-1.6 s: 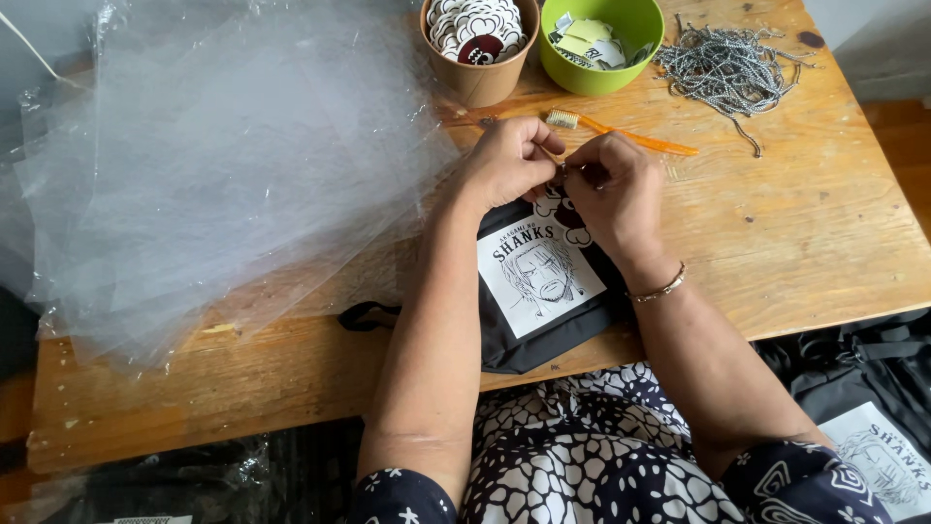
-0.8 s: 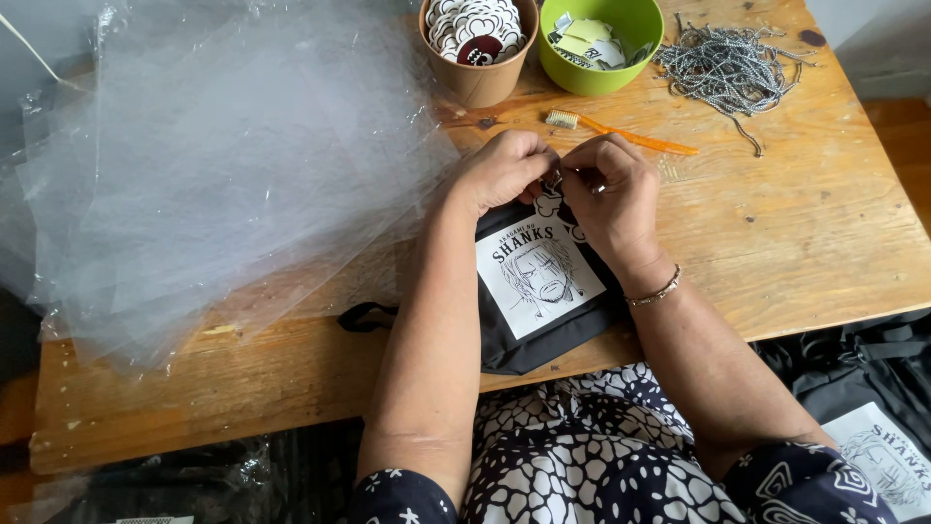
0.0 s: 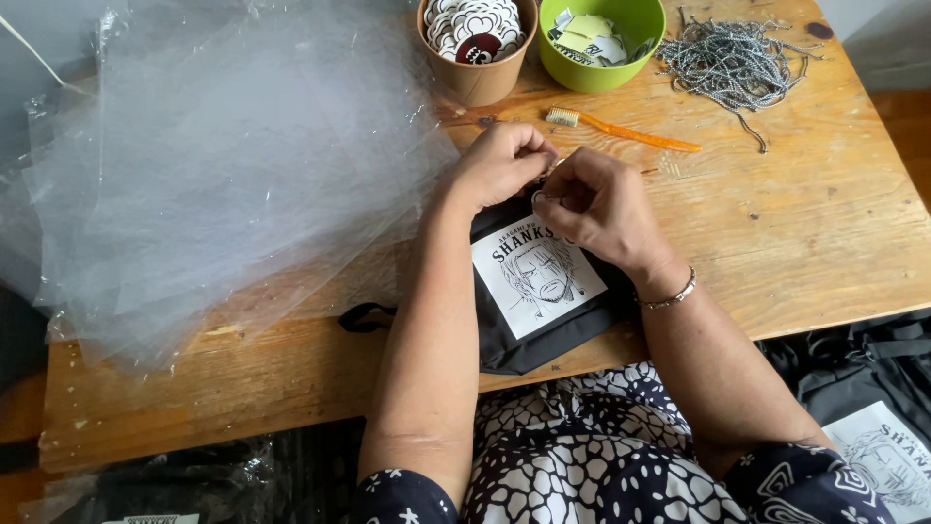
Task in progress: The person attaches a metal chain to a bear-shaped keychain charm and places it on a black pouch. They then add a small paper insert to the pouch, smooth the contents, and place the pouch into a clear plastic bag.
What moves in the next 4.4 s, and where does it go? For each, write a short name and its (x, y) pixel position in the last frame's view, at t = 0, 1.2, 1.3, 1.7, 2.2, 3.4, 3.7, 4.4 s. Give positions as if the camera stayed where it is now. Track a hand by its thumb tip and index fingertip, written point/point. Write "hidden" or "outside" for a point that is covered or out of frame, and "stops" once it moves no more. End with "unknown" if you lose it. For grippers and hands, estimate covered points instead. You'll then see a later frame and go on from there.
black pouch with Shanks print: (545, 284) (551, 283) (554, 286) (558, 288) (559, 289) (556, 281) (555, 245) (553, 241)
skull-and-crossbones keychain charm: (564, 204) (572, 208) (577, 212) (573, 226) (571, 226) (578, 214) (585, 192) (580, 180)
left hand: (548, 159)/(553, 161) (550, 190)/(550, 181) (552, 196)/(552, 187) (564, 201)/(560, 194) (554, 198)/(553, 198) (562, 196)/(556, 177) (553, 170)/(548, 151) (512, 184)/(513, 165)
right hand: (541, 208)/(551, 195) (579, 209)/(585, 171) (575, 208)/(581, 161) (579, 202)/(585, 173) (603, 206)/(600, 193) (599, 189)/(596, 178) (613, 177)/(613, 165) (599, 165)/(604, 126)

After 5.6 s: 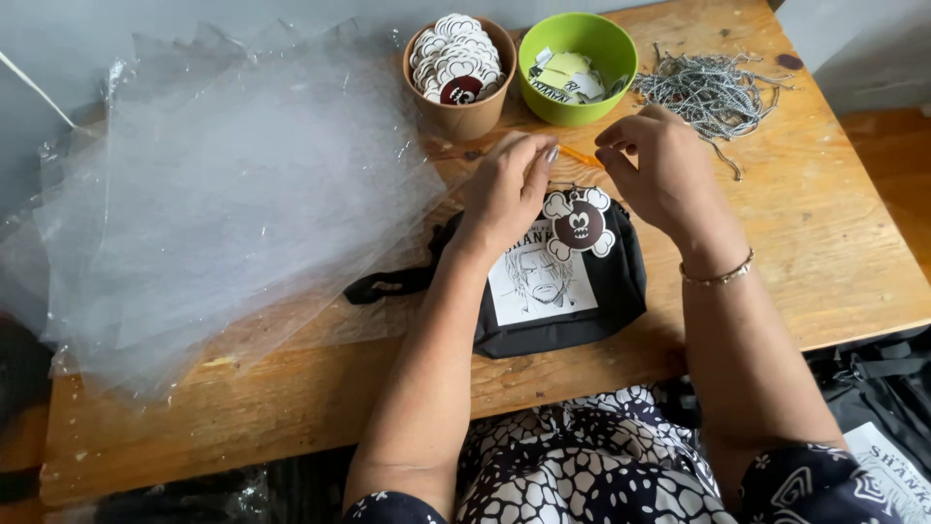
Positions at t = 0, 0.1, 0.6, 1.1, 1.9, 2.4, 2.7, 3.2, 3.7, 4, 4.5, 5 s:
small white NAWRI paper label: hidden hidden hidden hidden (571, 62) (564, 60) (556, 105) (541, 185) (527, 222) (521, 248) (493, 266) (494, 273)
left hand: (551, 149)/(553, 136) (543, 149)/(554, 140) (540, 73)/(550, 81) (546, 79)/(556, 85) (548, 61)/(555, 62) (547, 70)/(542, 66) (538, 66)/(525, 110) (520, 194)/(521, 202) (500, 219)/(505, 222) (479, 220)/(470, 203) (465, 247)/(457, 209) (462, 245)/(463, 212)
right hand: (599, 155)/(605, 144) (610, 146)/(608, 135) (565, 93)/(580, 72) (582, 73)/(590, 80) (590, 59)/(590, 62) (577, 55)/(586, 46) (578, 97)/(578, 109) (570, 175)/(561, 167) (553, 202)/(544, 195) (529, 222)/(520, 223) (493, 234)/(484, 237) (489, 244)/(478, 242)

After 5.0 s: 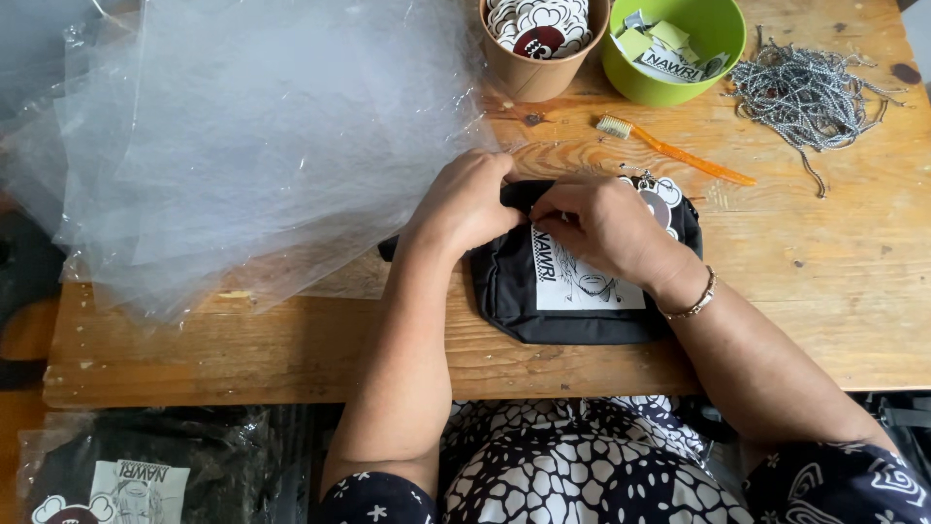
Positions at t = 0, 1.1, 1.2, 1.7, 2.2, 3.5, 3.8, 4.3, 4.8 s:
small white NAWRI paper label: (543, 253) (539, 259) (540, 256) (537, 245) (540, 244) (547, 238) (545, 233) (574, 246) (583, 254)
left hand: (513, 217)/(518, 181) (547, 243)/(513, 182) (543, 253)/(511, 187) (536, 242)/(511, 185) (530, 232)/(510, 184) (511, 192)/(522, 178) (512, 187)/(524, 169) (529, 180)/(549, 167) (547, 184)/(528, 164)
right hand: (543, 222)/(532, 217) (640, 159)/(645, 153) (641, 165)/(643, 162) (641, 162)/(641, 162) (654, 165)/(659, 162) (558, 270)/(552, 255) (537, 253)/(547, 220) (567, 262)/(560, 246) (569, 265)/(565, 248)

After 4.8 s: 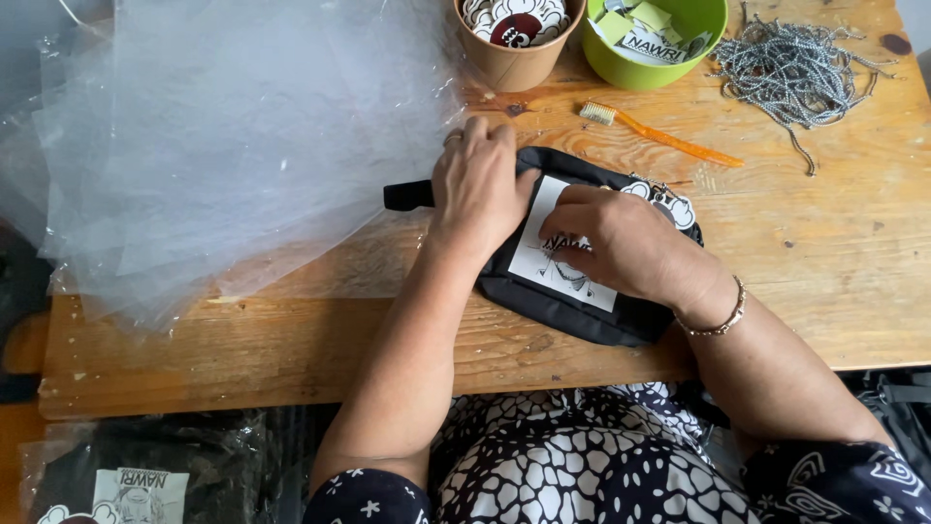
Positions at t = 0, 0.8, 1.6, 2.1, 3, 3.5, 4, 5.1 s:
black pouch with Shanks print: (582, 247) (589, 248) (588, 248) (578, 259) (580, 260) (581, 260) (585, 267) (594, 262)
small white NAWRI paper label: (567, 243) (565, 298) (568, 279) (548, 295) (553, 285) (556, 291) (569, 301) (574, 283)
left hand: (530, 174)/(510, 155) (535, 167)/(520, 152) (534, 170)/(520, 155) (535, 175)/(521, 157) (537, 174)/(520, 160) (539, 174)/(518, 164) (577, 190)/(565, 168) (572, 183)/(561, 163)
right hand: (554, 255)/(549, 239) (542, 286)/(541, 281) (566, 277)/(595, 280) (536, 287)/(569, 287) (545, 275)/(560, 275) (540, 281)/(564, 277) (548, 290)/(570, 283) (566, 280)/(581, 275)

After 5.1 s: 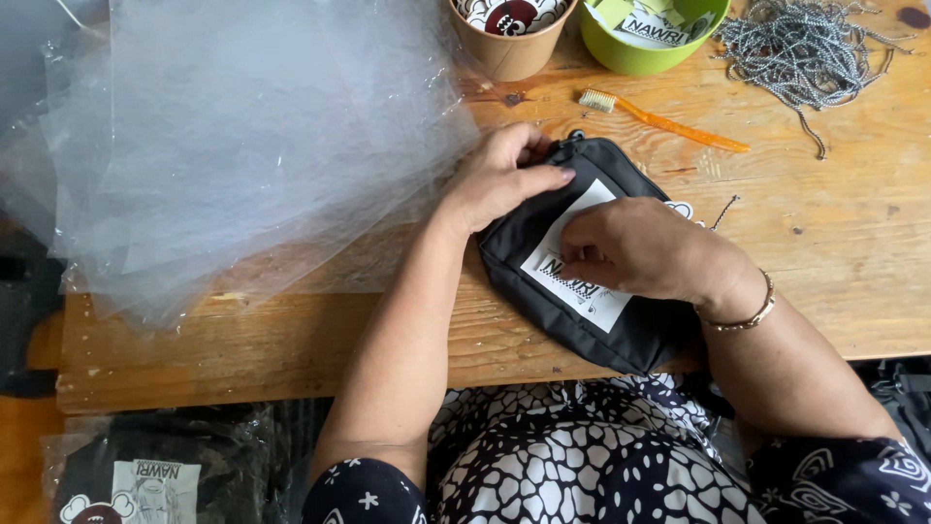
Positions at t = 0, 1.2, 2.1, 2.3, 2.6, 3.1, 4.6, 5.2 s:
black pouch with Shanks print: (592, 255) (596, 246) (606, 253) (605, 253) (608, 251) (612, 247) (609, 250) (602, 251)
left hand: (568, 174)/(558, 154) (561, 153)/(562, 134) (531, 148)/(532, 110) (513, 162)/(538, 138) (518, 147)/(511, 141) (521, 142)/(533, 132) (498, 79)/(456, 57) (558, 140)/(534, 106)
right hand: (563, 274)/(578, 268) (589, 196)/(597, 181) (616, 166)/(592, 145) (613, 173)/(590, 151) (621, 167)/(596, 139) (630, 165)/(605, 131) (617, 165)/(596, 137) (605, 164)/(589, 124)

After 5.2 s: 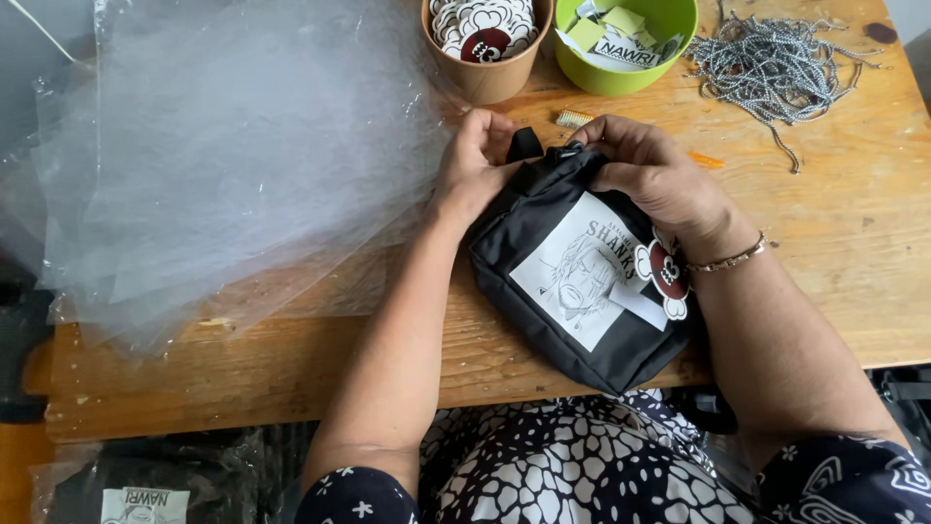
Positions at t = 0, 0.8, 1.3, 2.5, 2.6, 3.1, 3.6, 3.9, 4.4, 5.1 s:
black pouch with Shanks print: (583, 269) (581, 256) (570, 247) (549, 220) (551, 220) (558, 215) (574, 224) (572, 225) (565, 224) (575, 226)
small white NAWRI paper label: (637, 306) (637, 306) (637, 306) hidden hidden (528, 254) (532, 267) (528, 265) (525, 251) (523, 252)
left hand: (539, 161)/(514, 127) (494, 110)/(537, 151) (549, 175)/(542, 140) (582, 271)/(551, 268) (564, 269)/(549, 280) (520, 231)/(516, 231) (533, 243)/(522, 249) (526, 244)/(528, 246) (524, 230)/(520, 226) (522, 222)/(498, 210)
right hand: (580, 186)/(563, 147) (581, 170)/(572, 136) (585, 161)/(577, 133) (574, 171)/(571, 127) (573, 176)/(571, 128) (580, 163)/(583, 121) (585, 166)/(572, 152) (572, 182)/(568, 158) (567, 187)/(567, 153) (570, 186)/(574, 144)

